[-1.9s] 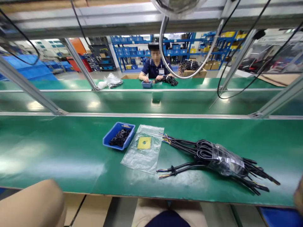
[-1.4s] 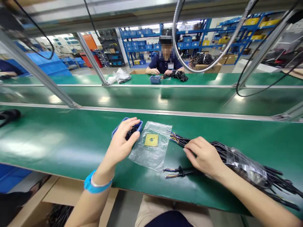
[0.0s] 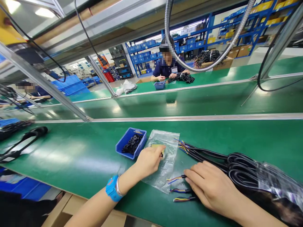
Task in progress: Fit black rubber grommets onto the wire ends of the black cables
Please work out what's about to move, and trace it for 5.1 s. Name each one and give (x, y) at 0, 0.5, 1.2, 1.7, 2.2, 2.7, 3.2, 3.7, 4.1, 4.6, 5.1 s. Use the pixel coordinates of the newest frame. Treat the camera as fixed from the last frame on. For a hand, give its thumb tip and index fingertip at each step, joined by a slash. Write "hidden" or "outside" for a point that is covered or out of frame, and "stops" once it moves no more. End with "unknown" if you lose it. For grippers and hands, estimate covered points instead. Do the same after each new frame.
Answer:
black rubber grommet: (161, 154) (175, 154) (173, 166) (176, 168) (178, 169) (177, 168) (177, 170) (182, 166) (182, 168) (190, 180) (190, 175)
black cable with coloured wire ends: (184, 177) (189, 172) (184, 169) (185, 171) (194, 176) (195, 178) (192, 168) (189, 169) (187, 171) (193, 183) (193, 177)
left hand: (160, 157)/(166, 148) (174, 156)/(175, 149) (171, 172)/(175, 160) (177, 178)/(175, 163) (180, 183)/(176, 164) (178, 175)/(175, 163) (179, 179)/(176, 163) (185, 173)/(180, 161) (183, 172)/(181, 164) (196, 189)/(190, 175) (197, 183)/(191, 172)
right hand: (191, 179)/(185, 176) (191, 173)/(182, 166) (185, 167)/(177, 166) (183, 170)/(179, 169) (184, 174)/(183, 176) (185, 174)/(184, 178) (188, 173)/(184, 169) (196, 172)/(192, 170) (193, 175)/(190, 173) (198, 181)/(198, 191) (195, 175)/(197, 186)

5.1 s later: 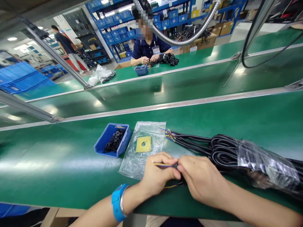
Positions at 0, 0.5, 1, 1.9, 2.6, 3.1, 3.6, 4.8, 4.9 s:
black rubber grommet: (177, 166) (176, 164) (177, 161) (179, 164) (178, 167) (178, 174) stops
black cable with coloured wire ends: (179, 166) (179, 164) (179, 161) (176, 164) (176, 168) (174, 175) stops
black cable with coloured wire ends: hidden hidden hidden hidden hidden hidden (181, 148) (170, 188) (169, 188)
left hand: (183, 175)/(176, 164) (181, 172)/(175, 160) (179, 167)/(177, 159) (176, 179)/(177, 155) (173, 171)/(174, 170) (154, 158)/(155, 154) (118, 136)/(121, 133) (142, 144)/(148, 142) (146, 148)/(151, 147)
right hand: (181, 166)/(183, 176) (182, 165)/(185, 175) (182, 163)/(183, 171) (181, 161)/(192, 174) (181, 168)/(187, 177) (191, 147)/(187, 150) (186, 147)/(188, 153) (172, 191)/(170, 197) (172, 190)/(168, 195)

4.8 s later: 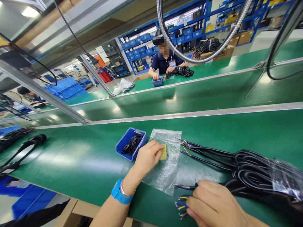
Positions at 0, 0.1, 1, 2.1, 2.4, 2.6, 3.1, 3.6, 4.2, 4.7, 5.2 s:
black rubber grommet: hidden hidden (177, 170) (185, 169) (187, 166) (189, 167) (195, 178) (200, 184) (194, 171) (196, 175) (198, 175)
black cable with coloured wire ends: (190, 199) (189, 199) (191, 176) (196, 172) (195, 168) (195, 169) (198, 179) (202, 185) (197, 172) (196, 176) (197, 176)
left hand: (160, 150)/(165, 150) (162, 156)/(168, 155) (180, 182)/(182, 165) (190, 184)/(184, 163) (188, 173)/(187, 161) (193, 177)/(189, 163) (202, 189)/(196, 169) (207, 195)/(204, 176) (201, 180)/(195, 168) (206, 185)/(201, 172) (206, 184)/(202, 172)
right hand: (193, 203)/(190, 210) (193, 202)/(188, 208) (192, 175)/(186, 172) (202, 174)/(201, 172) (202, 171)/(199, 172) (202, 173)/(198, 174) (203, 181)/(206, 191) (207, 186)/(211, 199) (201, 173)/(201, 179) (199, 173)/(207, 188) (201, 172)/(206, 186)

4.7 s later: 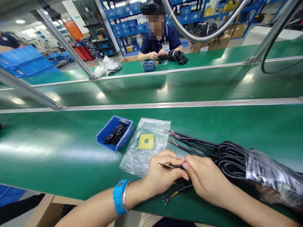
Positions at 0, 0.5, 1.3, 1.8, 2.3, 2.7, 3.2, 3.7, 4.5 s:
black rubber grommet: (182, 166) (184, 167) (180, 165) (181, 166) (182, 167) (181, 166) (179, 172) (181, 174) hidden
black cable with coloured wire ends: (182, 167) (183, 167) (177, 165) (178, 166) (178, 167) (177, 165) (176, 173) (177, 174) hidden
black cable with coloured wire ends: hidden hidden (184, 149) (184, 149) (184, 149) (184, 149) (184, 149) (182, 156) (177, 163)
left hand: (191, 175)/(188, 163) (190, 174)/(188, 163) (174, 168)/(176, 163) (186, 174)/(184, 164) (184, 177)/(183, 160) (177, 166)/(175, 163) (180, 182)/(180, 176) (178, 165)/(177, 151) (121, 127)/(123, 126)
right hand: (185, 164)/(191, 177) (186, 163)/(191, 175) (186, 164)/(185, 170) (188, 166)/(185, 171) (188, 164)/(190, 175) (186, 167)/(185, 173) (192, 157)/(189, 159) (185, 156)/(184, 157) (180, 166)/(177, 164)

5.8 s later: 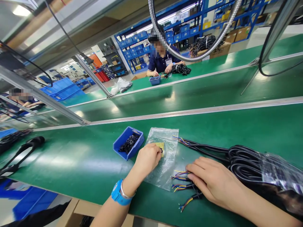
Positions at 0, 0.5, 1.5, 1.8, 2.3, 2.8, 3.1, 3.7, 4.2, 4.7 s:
black rubber grommet: (161, 150) (179, 160) (182, 166) (180, 159) (190, 159) (192, 165) (194, 167) (200, 174) (193, 162) (198, 170)
black cable with coloured wire ends: (189, 173) (190, 168) (190, 168) (194, 162) (198, 162) (198, 165) (199, 168) (203, 174) (200, 163) (202, 169)
left hand: (159, 152)/(160, 155) (178, 158)/(173, 161) (185, 175)/(179, 162) (184, 167)/(178, 155) (193, 165)/(188, 155) (193, 170)/(189, 162) (200, 174)/(194, 165) (209, 181)/(204, 173) (197, 161)/(193, 162) (205, 175)/(199, 169)
right hand: (192, 173)/(187, 173) (192, 168)/(185, 165) (192, 169)/(185, 167) (201, 165)/(197, 164) (201, 162)/(202, 165) (204, 166)/(203, 169) (207, 168)/(208, 176) (214, 176)/(210, 183) (207, 163)/(207, 168) (213, 168)/(215, 179)

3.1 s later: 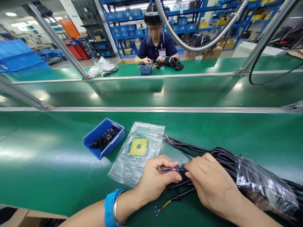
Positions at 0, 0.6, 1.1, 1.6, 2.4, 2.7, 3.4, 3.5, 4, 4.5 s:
black rubber grommet: (178, 169) (183, 176) (177, 163) (181, 172) (185, 172) (183, 170) (181, 169) (181, 169) (181, 170) (179, 182)
black cable with coloured wire ends: (182, 170) (186, 177) (184, 165) (185, 172) (187, 173) (182, 170) (178, 169) (178, 169) (177, 170) (176, 182)
left hand: (184, 178)/(178, 167) (191, 186)/(187, 177) (182, 164)/(177, 163) (187, 178)/(182, 172) (196, 182)/(188, 173) (190, 181)/(187, 169) (176, 168)/(176, 166) (175, 167)/(176, 167) (174, 169)/(175, 167) (175, 191)/(183, 190)
right hand: (190, 171)/(190, 179) (196, 179)/(192, 186) (191, 166)/(189, 171) (196, 170)/(196, 182) (197, 175)/(194, 184) (195, 171)/(193, 182) (186, 171)/(184, 171) (185, 171)/(184, 171) (184, 172)/(180, 164) (188, 162)/(186, 160)

